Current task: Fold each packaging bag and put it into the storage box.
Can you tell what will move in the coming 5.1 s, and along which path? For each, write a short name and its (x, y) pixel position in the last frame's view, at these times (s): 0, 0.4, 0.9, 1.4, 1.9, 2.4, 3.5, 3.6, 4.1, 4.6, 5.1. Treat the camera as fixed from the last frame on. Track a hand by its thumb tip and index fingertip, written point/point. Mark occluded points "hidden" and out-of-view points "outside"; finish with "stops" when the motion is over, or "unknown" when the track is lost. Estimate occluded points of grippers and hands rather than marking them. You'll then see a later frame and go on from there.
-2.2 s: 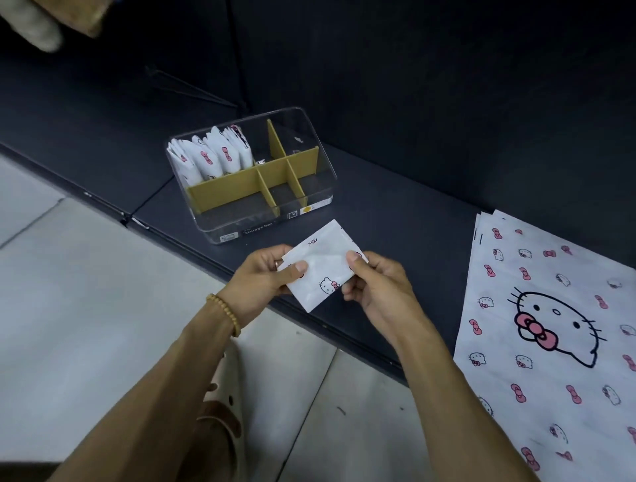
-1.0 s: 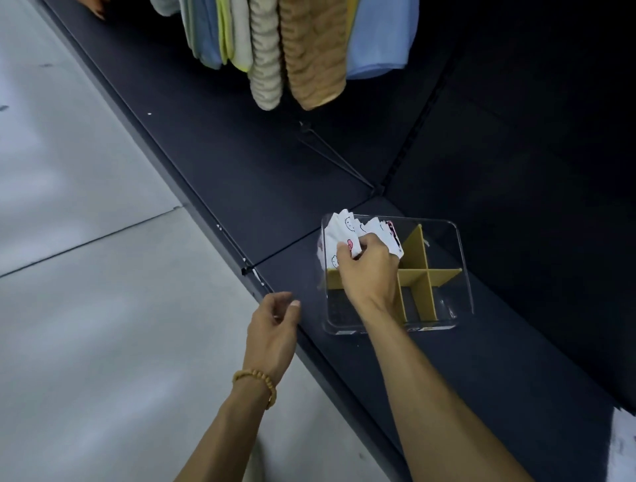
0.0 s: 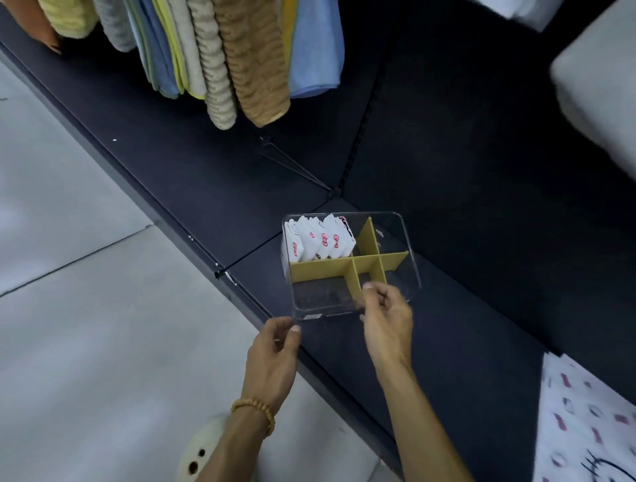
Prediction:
white Hello Kitty packaging bag: (588, 432) (588, 432) (588, 432) outside outside (560, 470) (496, 464) (490, 460) (491, 465) (490, 466) (487, 458)
left hand: (296, 324)/(299, 319) (416, 420)/(422, 416) outside outside (532, 475)/(535, 472) (460, 412)/(460, 428) (402, 404)/(389, 401) (399, 402)/(379, 385) outside/(448, 461) outside/(455, 444) (429, 466)/(444, 452)
right hand: (367, 285)/(363, 283) (546, 440)/(542, 432) outside outside outside outside outside outside outside outside outside

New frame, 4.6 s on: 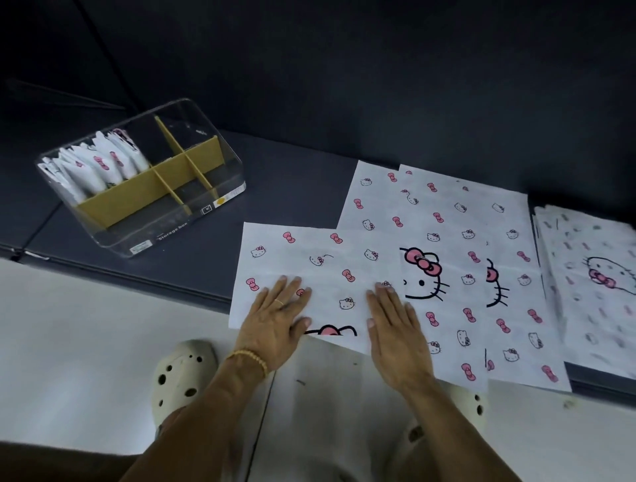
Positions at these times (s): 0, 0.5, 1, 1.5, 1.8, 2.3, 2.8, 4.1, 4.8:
white Hello Kitty packaging bag: (316, 281) (317, 277) (317, 270) (308, 266) (312, 266) (313, 265) (310, 265) (298, 274) (303, 256)
left hand: (310, 314)/(309, 282) (287, 309)/(303, 292) (249, 265)/(246, 271) (239, 261)/(230, 256) (238, 250)/(229, 250) (280, 270)/(275, 246) (281, 271)/(271, 243) (259, 309)/(250, 312) (282, 282)/(269, 298)
right hand: (372, 319)/(373, 293) (330, 330)/(344, 305) (388, 278)/(399, 290) (388, 256)/(388, 262) (391, 259)/(390, 266) (389, 261)/(396, 254) (317, 275)/(321, 249) (305, 304)/(304, 303) (328, 273)/(327, 276)

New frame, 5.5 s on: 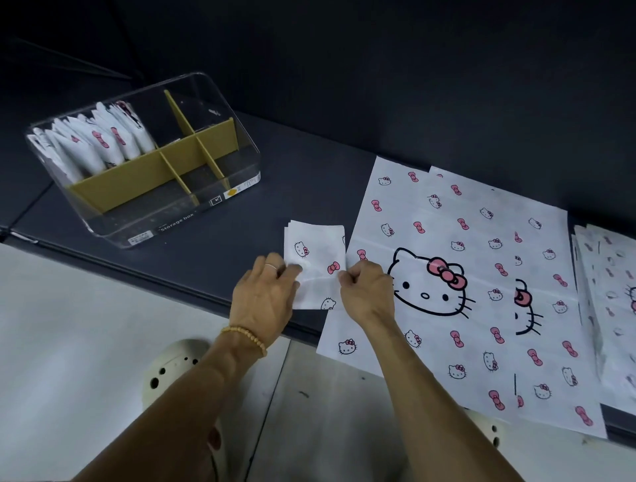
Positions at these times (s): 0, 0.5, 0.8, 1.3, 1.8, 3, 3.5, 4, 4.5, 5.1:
white Hello Kitty packaging bag: (315, 265) (314, 264) (314, 266) (314, 262) (309, 259) (299, 267) (309, 265) (302, 257) (243, 242) (173, 167)
left hand: (289, 287)/(292, 273) (295, 299)/(301, 272) (300, 295)/(303, 268) (306, 310)/(310, 275) (290, 253)/(278, 272) (288, 286)/(284, 258) (292, 280)/(287, 253) (288, 255)/(289, 250) (200, 249)/(200, 251) (121, 241)/(117, 234)
right hand: (345, 269)/(346, 283) (319, 306)/(313, 276) (350, 302)/(346, 279) (337, 301)/(339, 284) (338, 256)/(339, 265) (313, 273)/(309, 243) (341, 262)/(348, 275) (320, 257)/(324, 261) (268, 226)/(259, 237) (185, 155)/(189, 165)

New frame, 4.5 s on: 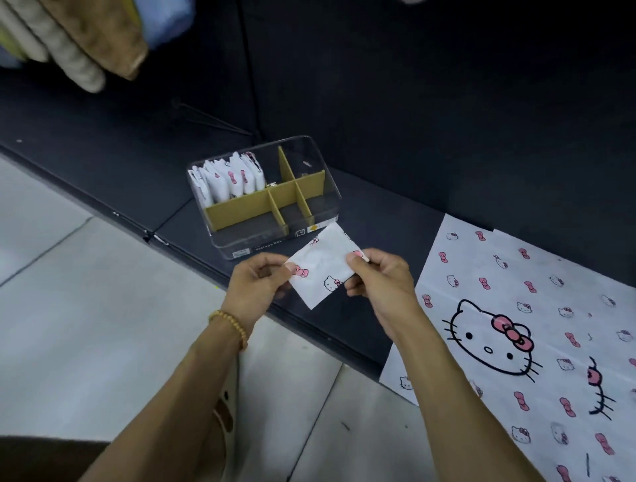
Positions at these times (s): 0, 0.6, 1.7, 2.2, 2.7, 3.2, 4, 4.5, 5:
white Hello Kitty packaging bag: (324, 265) (274, 201) (253, 219) stops
white Hello Kitty packaging bag: (492, 340) (492, 340) (492, 340) (492, 340) (483, 332) (457, 333) (422, 326) (421, 327) (426, 321)
left hand: (292, 265)/(293, 266) (233, 251)/(233, 245) (317, 294)/(319, 288) (441, 384)/(443, 362) (421, 388)/(431, 387) (406, 336)/(407, 322) (350, 306)/(343, 315) (363, 302)/(347, 303) (367, 286)/(372, 279)
right hand: (348, 255)/(341, 262) (287, 193)/(288, 201) (386, 242)/(387, 237) (563, 442)/(571, 429) (512, 447)/(540, 432) (546, 392)/(547, 393) (511, 354)/(517, 367) (505, 330)/(511, 351) (532, 331)/(527, 336)

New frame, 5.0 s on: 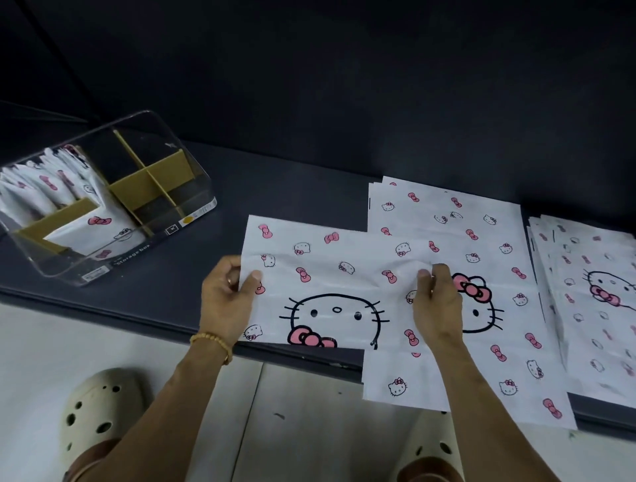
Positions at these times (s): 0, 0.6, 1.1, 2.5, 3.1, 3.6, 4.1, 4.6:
left hand: (256, 274)/(256, 266) (295, 322)/(297, 296) (300, 325)/(296, 289) (254, 290)/(260, 286) (259, 276)/(251, 260) (294, 288)/(286, 255) (293, 293)/(285, 257) (293, 297)/(280, 266)
right hand: (427, 272)/(424, 278) (404, 271)/(413, 281) (339, 331)/(340, 301) (405, 286)/(419, 299) (405, 275)/(409, 278) (403, 278)/(418, 271) (348, 299)/(351, 267) (368, 314)/(370, 292)

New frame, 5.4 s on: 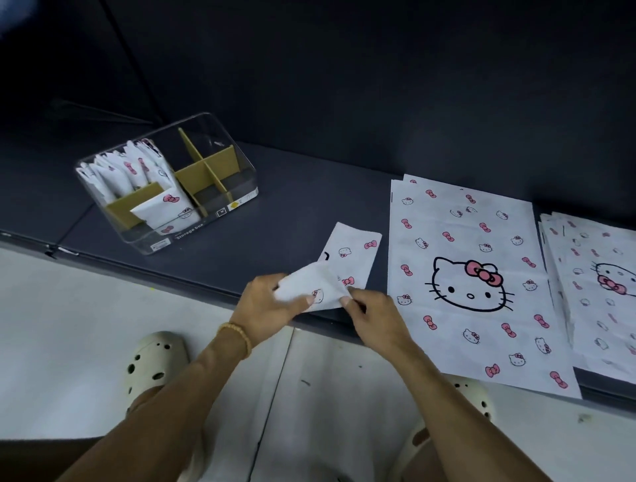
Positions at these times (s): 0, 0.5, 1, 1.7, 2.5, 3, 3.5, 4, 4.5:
left hand: (308, 294)/(302, 292) (317, 284)/(299, 298) (316, 291)/(302, 272) (319, 293)/(327, 270) (327, 306)/(328, 272) (313, 264)/(306, 278) (306, 260)/(298, 265) (312, 279)/(318, 259) (315, 274)/(320, 250)
right hand: (345, 297)/(353, 315) (361, 282)/(364, 287) (359, 269)/(361, 277) (343, 312)/(336, 288) (354, 293)/(346, 280) (348, 268)/(353, 269) (349, 251)/(354, 260) (351, 261)/(358, 257) (343, 280)/(348, 249)

